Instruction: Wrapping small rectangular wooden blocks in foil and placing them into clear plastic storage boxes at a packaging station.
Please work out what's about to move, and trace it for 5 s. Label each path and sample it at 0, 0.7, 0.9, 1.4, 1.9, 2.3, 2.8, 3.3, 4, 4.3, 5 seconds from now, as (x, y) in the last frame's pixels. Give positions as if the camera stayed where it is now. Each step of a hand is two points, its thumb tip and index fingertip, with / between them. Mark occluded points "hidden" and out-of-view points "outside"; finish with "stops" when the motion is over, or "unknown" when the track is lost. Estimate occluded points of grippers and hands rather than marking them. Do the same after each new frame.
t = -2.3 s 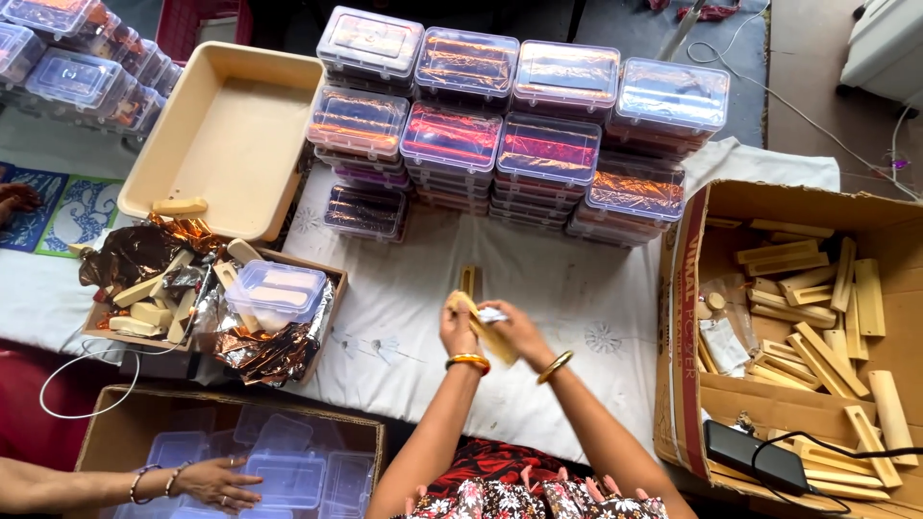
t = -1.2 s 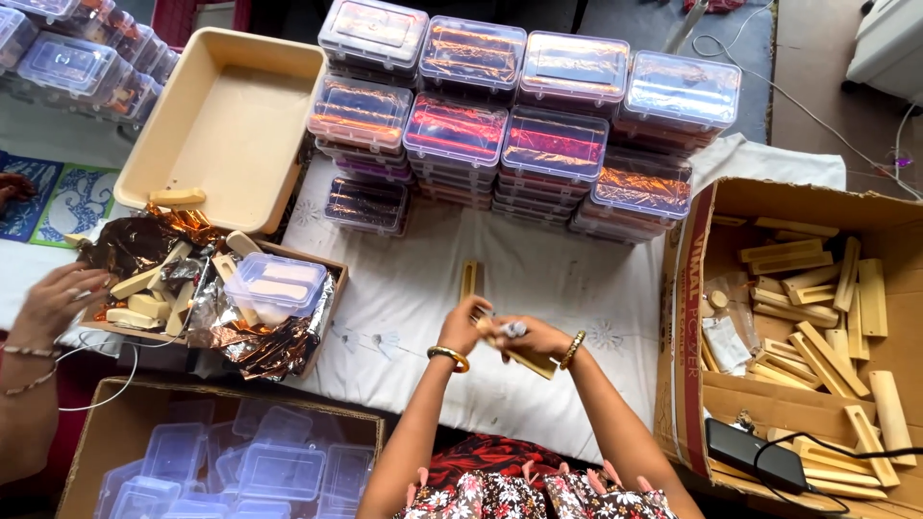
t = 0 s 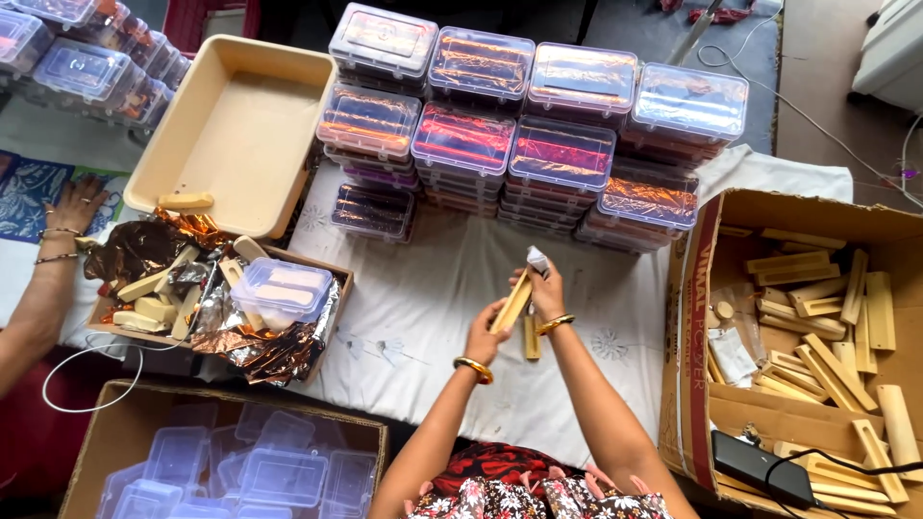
grooved wooden block: (531, 334) (531, 334) (531, 334) (531, 334) (531, 334) (531, 334) (531, 334) (531, 334) (514, 310) (498, 304) (477, 295)
grooved wooden block: (512, 304) (497, 348) (505, 356) (490, 318) (493, 349) (504, 362) (483, 340) (454, 316) (469, 317) (461, 301) (461, 301)
small white cloth: (537, 261) (494, 320) (509, 303) (534, 326) (514, 348) (518, 312) (488, 321) (472, 331) (530, 314) (510, 301) (482, 321)
left hand: (512, 328)/(506, 300) (470, 306)/(471, 294) (495, 303)/(500, 287) (466, 307)/(463, 301) (472, 315)/(478, 300) (512, 327)/(499, 301) (475, 306)/(479, 290) (449, 303)/(453, 290) (482, 310)/(461, 293) (506, 321)/(499, 301) (473, 309)/(466, 290)
right hand: (535, 263)/(538, 247) (493, 331)/(479, 304) (494, 309)/(502, 281) (525, 299)/(513, 307) (492, 329)/(475, 309) (509, 286)/(521, 266) (493, 320)/(490, 293) (482, 341)/(475, 317) (520, 325)/(531, 314) (520, 320)/(514, 293) (483, 339)/(481, 310)

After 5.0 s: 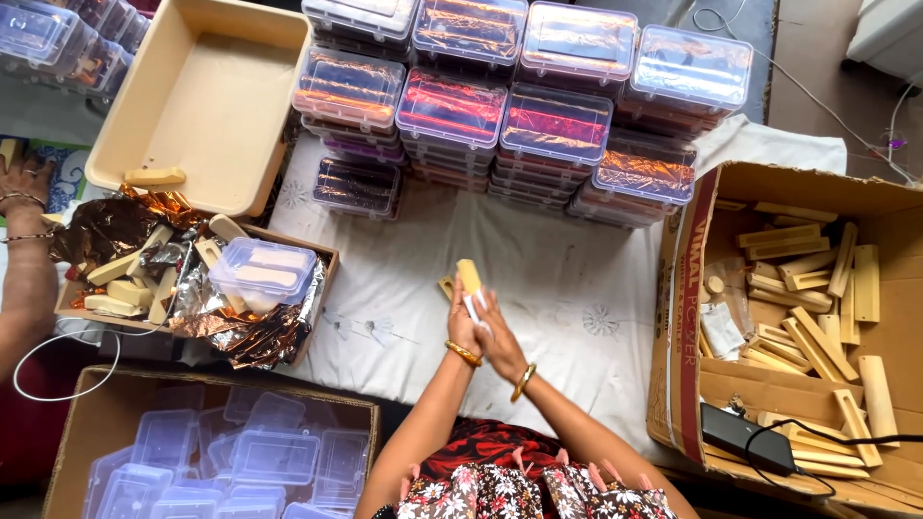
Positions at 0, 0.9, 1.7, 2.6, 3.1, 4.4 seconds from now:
grooved wooden block: (470, 285) (494, 303) (448, 299) (463, 307) (455, 306) (455, 306)
grooved wooden block: (447, 290) (447, 290) (447, 290) (500, 291) (504, 284) (499, 280)
small white cloth: (475, 307) (507, 293) (520, 299) (564, 306) (530, 285) (496, 283)
left hand: (464, 294)/(456, 274) (494, 302)/(487, 280) (442, 293)/(444, 282) (455, 297)/(447, 281) (514, 357)/(514, 321) (493, 361)/(504, 328)
right hand: (476, 326)/(473, 297) (507, 287)/(501, 281) (530, 310)/(525, 294) (502, 307)/(520, 286) (546, 307)/(539, 294) (500, 299)/(496, 291)

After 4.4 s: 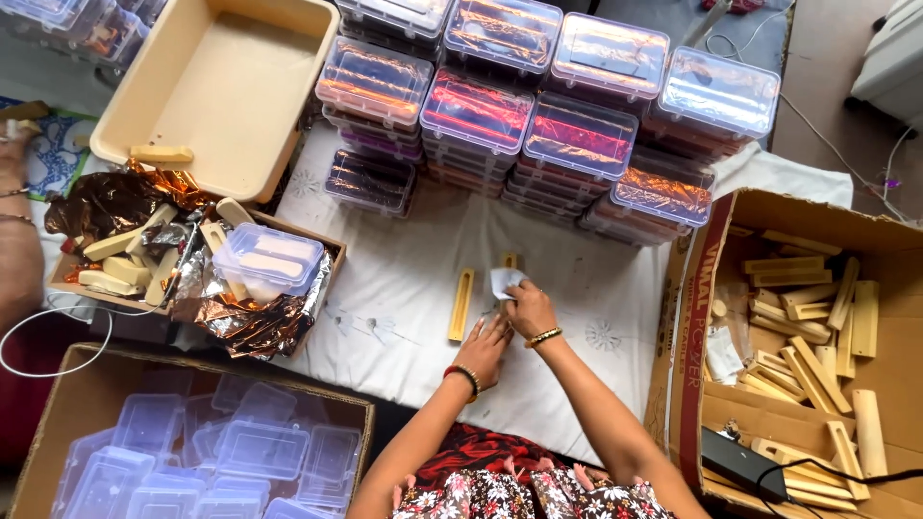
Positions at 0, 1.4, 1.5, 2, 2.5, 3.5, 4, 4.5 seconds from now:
grooved wooden block: (460, 304) (467, 297) (468, 295) (475, 289) (478, 285) (485, 300) stops
grooved wooden block: (509, 280) (512, 284) (512, 284) (511, 282) (487, 283) stops
small white cloth: (506, 283) (481, 290) (538, 287) (553, 277) stops
left hand: (497, 361)/(510, 328) (464, 363)/(471, 331) (465, 358)/(473, 330) (482, 312)/(471, 277) (487, 302)/(477, 284) (462, 298)/(456, 269) (462, 299)/(463, 274) (461, 300)/(460, 279)
right hand: (509, 299)/(506, 291) (495, 299)/(492, 291) (539, 275)/(538, 269) (504, 304)/(526, 265) (493, 298)/(497, 279) (516, 316)/(517, 287) (521, 306)/(522, 284) (511, 306)/(514, 280)

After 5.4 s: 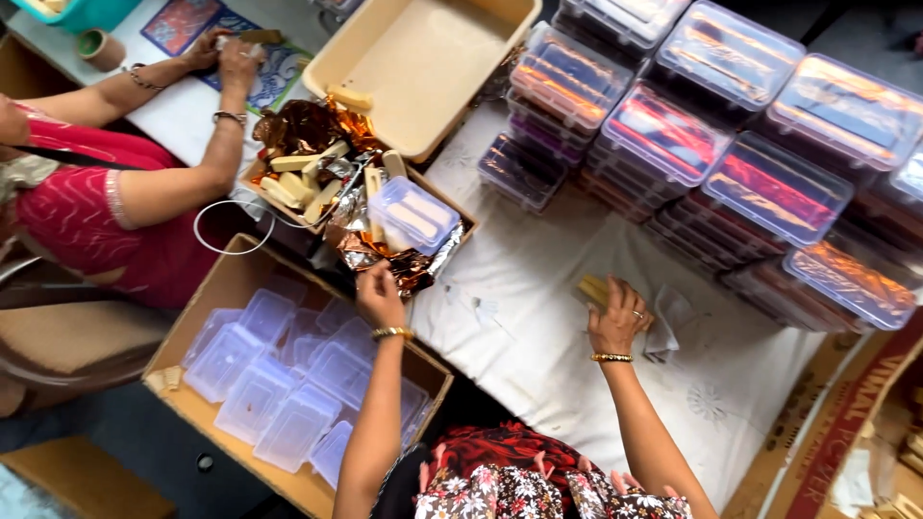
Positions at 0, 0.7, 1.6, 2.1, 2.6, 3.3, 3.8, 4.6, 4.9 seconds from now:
grooved wooden block: (600, 297) (613, 301) (615, 308) (615, 308) (603, 297) (690, 277) (687, 277) (560, 313) (578, 300)
grooved wooden block: (604, 290) (618, 294) (620, 302) (620, 302) (608, 291) (706, 280) (703, 278) (569, 307) (586, 296)
copper and silver foil sheet: (387, 262) (367, 260) (502, 218) (574, 283) (580, 269) (617, 290) (623, 305) (597, 297) (596, 309)
left hand: (387, 272)/(385, 262) (336, 242)/(329, 247) (512, 284)/(501, 280) (538, 323)/(560, 311) (528, 313)/(543, 294) (566, 316)/(576, 312) (593, 311)/(600, 308) (558, 339)/(573, 328) (550, 348)/(563, 335)
right hand: (588, 308)/(607, 275) (597, 327)/(603, 297) (557, 290)/(564, 262) (568, 297)/(568, 294) (607, 288)/(618, 276) (679, 297)/(710, 285) (674, 300)/(705, 285) (569, 335)/(580, 309) (580, 319)/(595, 298)

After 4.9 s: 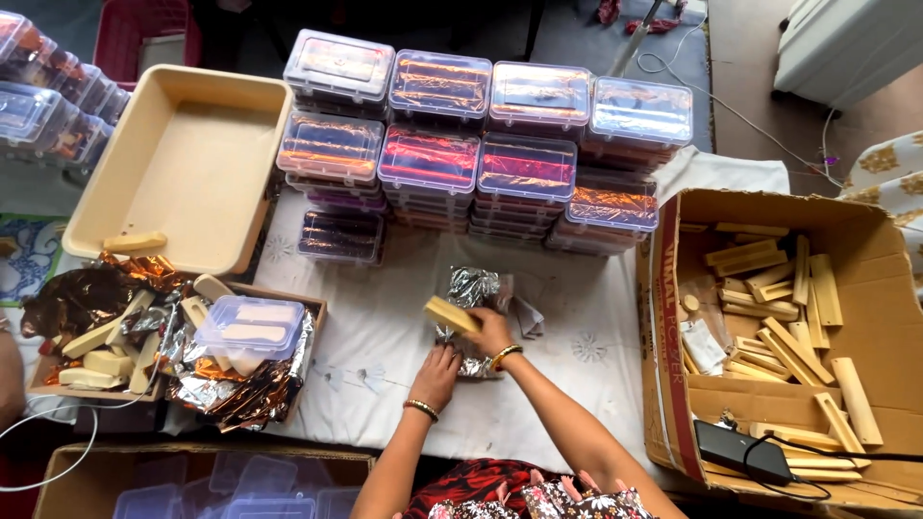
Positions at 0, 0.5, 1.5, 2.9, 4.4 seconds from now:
grooved wooden block: (451, 319) (462, 323) (467, 340) hidden hidden
grooved wooden block: (456, 311) (464, 315) (467, 331) hidden hidden
left hand: (451, 372)/(457, 355) (447, 377)/(462, 354) (438, 355)/(440, 345) (435, 341)/(443, 336) (445, 354)/(455, 339)
right hand: (462, 333)/(466, 309) (481, 335)/(478, 312) (479, 359)/(480, 314) (494, 341)/(497, 335) (489, 357)/(492, 336)

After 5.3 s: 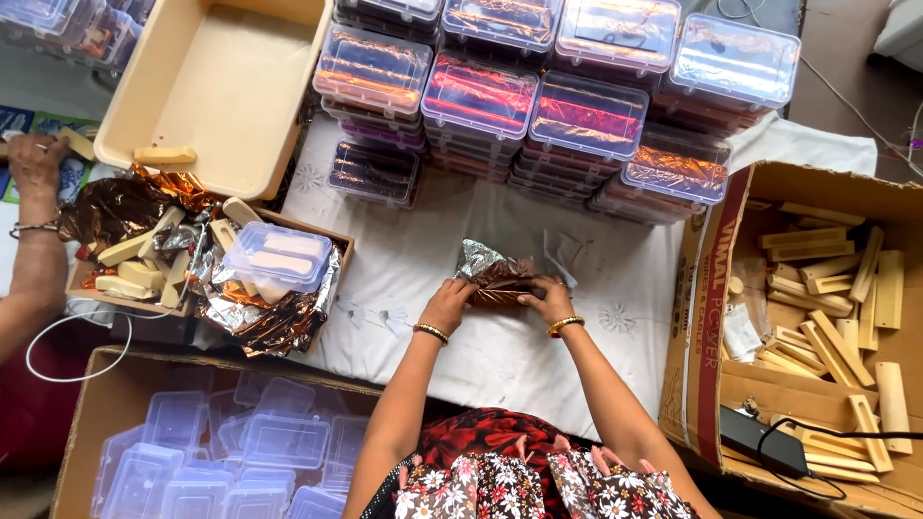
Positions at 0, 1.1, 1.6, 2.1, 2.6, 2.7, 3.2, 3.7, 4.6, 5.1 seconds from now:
left hand: (466, 305)/(476, 286) (470, 286)/(467, 276) (463, 259)/(453, 248) (474, 297)/(478, 276) (493, 285)/(506, 267) (491, 283)/(506, 269) (489, 281)/(500, 270) (491, 286)/(498, 273) (492, 289)/(493, 270) (482, 262)/(487, 254)
right hand: (518, 299)/(523, 283) (518, 300)/(514, 288) (522, 299)/(512, 288) (524, 294)/(515, 278) (528, 284)/(525, 269) (532, 274)/(529, 259) (541, 268)/(522, 250) (540, 273)/(523, 245) (523, 287)/(509, 268) (515, 294)/(506, 283)

